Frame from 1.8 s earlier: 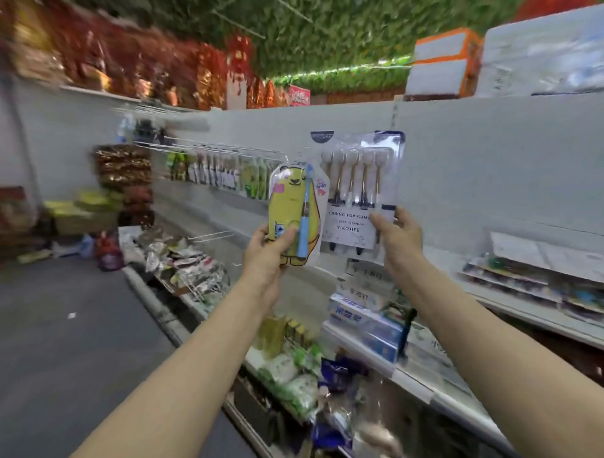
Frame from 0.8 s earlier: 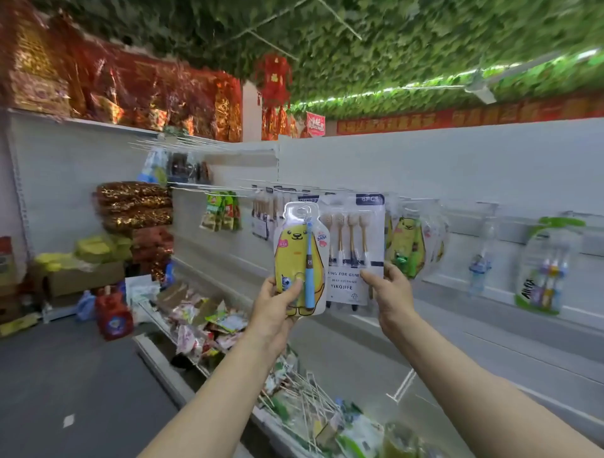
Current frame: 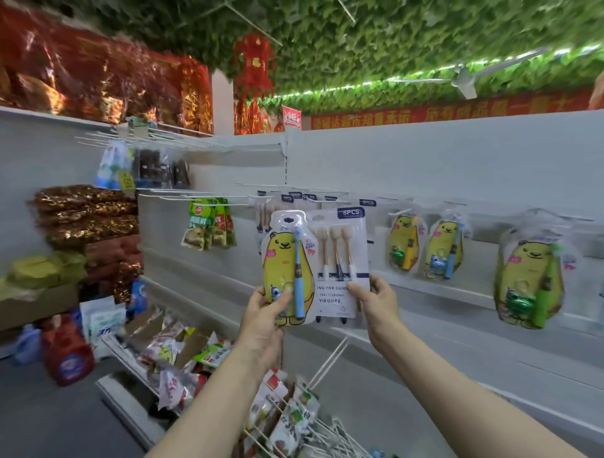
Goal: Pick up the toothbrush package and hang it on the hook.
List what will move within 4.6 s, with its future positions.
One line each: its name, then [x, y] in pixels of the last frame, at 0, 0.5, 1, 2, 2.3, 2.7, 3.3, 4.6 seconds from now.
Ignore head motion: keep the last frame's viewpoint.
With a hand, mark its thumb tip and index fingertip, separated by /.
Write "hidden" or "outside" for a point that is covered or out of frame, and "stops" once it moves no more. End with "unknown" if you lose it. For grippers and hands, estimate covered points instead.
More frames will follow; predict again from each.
yellow bear pack with blue toothbrush: [290, 270] [224, 246] [213, 236] [226, 230] [230, 236] [265, 259] [396, 269] [441, 262]
white six-toothbrush pack: [333, 265] [272, 244] [257, 236] [276, 232] [273, 228] stops
left hand: [293, 294]/[285, 287] [225, 267]/[220, 261] [213, 252]/[210, 247] [226, 245]/[223, 240] [228, 253]/[226, 248] [263, 278]/[261, 271] [386, 295]/[387, 286] [435, 295]/[432, 282]
right hand: [349, 286]/[355, 277] [275, 260]/[286, 253] [257, 249]/[268, 245] [279, 242]/[292, 242] [277, 232]/[289, 233] [286, 239]/[291, 239] [420, 248]/[424, 250] [467, 245]/[467, 247]

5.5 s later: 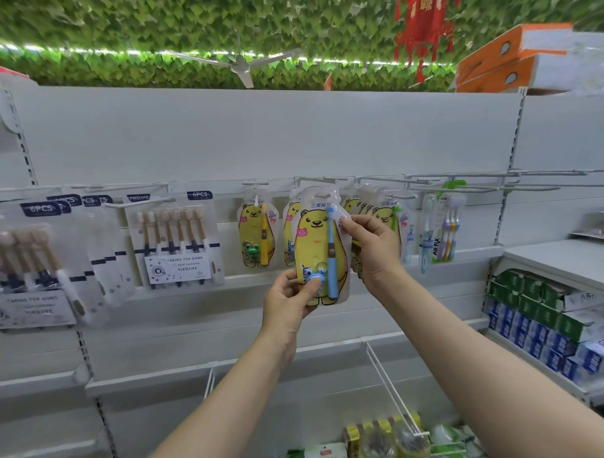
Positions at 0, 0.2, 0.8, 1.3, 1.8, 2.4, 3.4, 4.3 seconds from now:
yellow bear pack with blue toothbrush: [321, 247] [315, 242] [304, 233] [304, 231] [311, 234] [311, 234] hidden hidden
left hand: [320, 280]/[311, 271] [315, 271]/[305, 264] [305, 255]/[298, 250] [304, 255]/[298, 250] [315, 272]/[290, 245] outside/[574, 264] outside outside
right hand: [339, 220]/[341, 222] [333, 218]/[333, 220] [321, 211]/[319, 215] [321, 212]/[320, 214] [358, 240]/[360, 230] outside outside outside

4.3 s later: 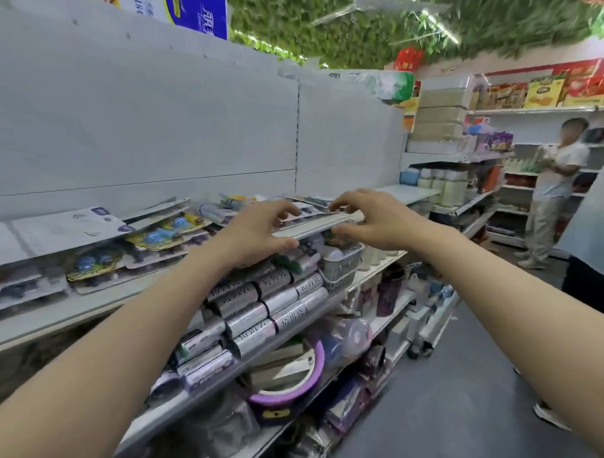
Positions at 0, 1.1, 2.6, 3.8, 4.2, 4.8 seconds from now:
white six-toothbrush pack: hidden [332, 197] [350, 185] [363, 176] [364, 173] [314, 188]
white six-toothbrush pack: hidden [356, 198] [368, 204] [378, 203] [381, 185] [327, 175]
left hand: [297, 244]/[301, 213] [332, 197]/[315, 191] [347, 193]/[326, 184] [360, 191]/[352, 188] [363, 191]/[351, 189] [306, 231]/[293, 229]
right hand: [332, 229]/[330, 207] [361, 193]/[360, 189] [370, 203]/[367, 199] [392, 206]/[389, 205] [394, 192]/[392, 185] [346, 190]/[340, 178]

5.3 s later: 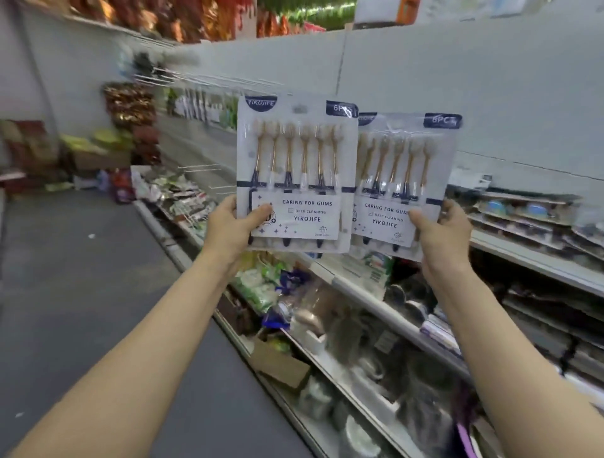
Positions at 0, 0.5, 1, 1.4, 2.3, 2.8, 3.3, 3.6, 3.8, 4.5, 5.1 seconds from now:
white six-toothbrush pack: [296, 174] [199, 139] [148, 130] [145, 129] [184, 128] [203, 127] [215, 128] [220, 129] [222, 133] [244, 138] [248, 137]
white six-toothbrush pack: [401, 185] [243, 118] [169, 106] [147, 99] [151, 95] [160, 94] [171, 97] [176, 97] [177, 98] hidden hidden
left hand: [269, 209]/[263, 198] [160, 139]/[154, 130] [96, 124]/[90, 117] [86, 114]/[82, 108] [100, 96]/[104, 95] [112, 95]/[117, 94] [127, 96]/[132, 94] [132, 98]/[138, 96] [134, 99]/[139, 98] [151, 103]/[155, 100] [161, 104]/[165, 102]
right hand: [412, 210]/[428, 197] [250, 135]/[257, 128] [172, 118]/[182, 113] [149, 109]/[159, 106] [149, 102]/[157, 100] [157, 100]/[165, 99] [168, 105]/[174, 103] [171, 104]/[180, 103] [174, 106]/[181, 105] [158, 84]/[162, 86] [167, 83]/[172, 87]

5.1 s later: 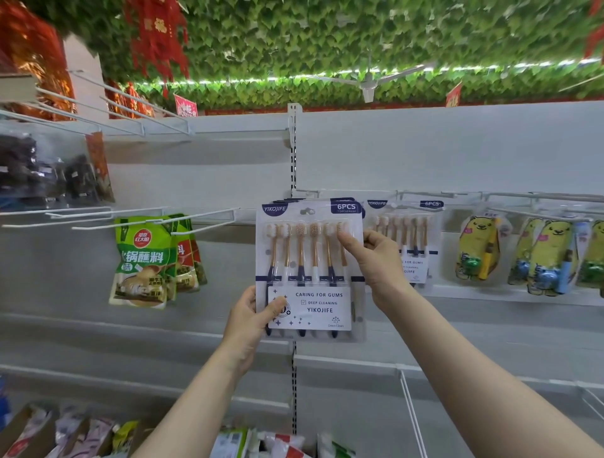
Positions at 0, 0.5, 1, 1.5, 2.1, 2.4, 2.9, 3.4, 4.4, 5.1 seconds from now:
white six-toothbrush pack: [310, 269] [315, 263] [322, 258] [336, 239] [336, 239] hidden hidden hidden hidden hidden
left hand: [286, 301]/[278, 286] [288, 295]/[283, 283] [284, 299]/[260, 288] [424, 381]/[404, 304] outside unknown
right hand: [340, 231]/[343, 237] [341, 236]/[342, 240] [349, 245]/[366, 260] [520, 371]/[523, 313] unknown

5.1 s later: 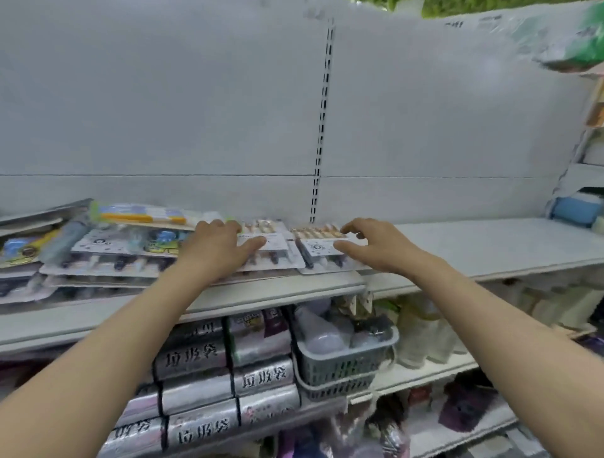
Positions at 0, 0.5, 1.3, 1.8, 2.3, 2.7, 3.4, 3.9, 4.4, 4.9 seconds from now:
white six-toothbrush pack: [327, 247] [327, 247] [348, 249] [356, 239] [414, 178] [425, 166] [439, 150] [463, 133] [505, 119] [542, 122]
white six-toothbrush pack: [264, 245] [264, 245] [264, 245] [279, 247] [310, 251] [340, 257] [360, 250] [369, 239] [383, 228] [410, 238]
green-topped pack of orange toothbrushes: [160, 216] [160, 216] [160, 216] [160, 216] [245, 221] [278, 223] [294, 224] [312, 217] [331, 225] [353, 221]
left hand: [261, 237]/[236, 230] [291, 240]/[262, 234] [294, 247]/[236, 236] [295, 243]/[234, 213] [314, 238]/[281, 233] [358, 236]/[308, 222] [376, 234]/[318, 216] [379, 231]/[335, 204] [388, 225]/[374, 223] [419, 223]/[387, 195]
right hand: [335, 243]/[343, 231] [342, 246]/[342, 241] [356, 249]/[381, 236] [381, 233]/[400, 231] [439, 181]/[453, 170] [459, 177]/[476, 159] [481, 168]/[503, 150] [508, 157]/[534, 139] [552, 146]/[590, 126] [587, 151]/outside

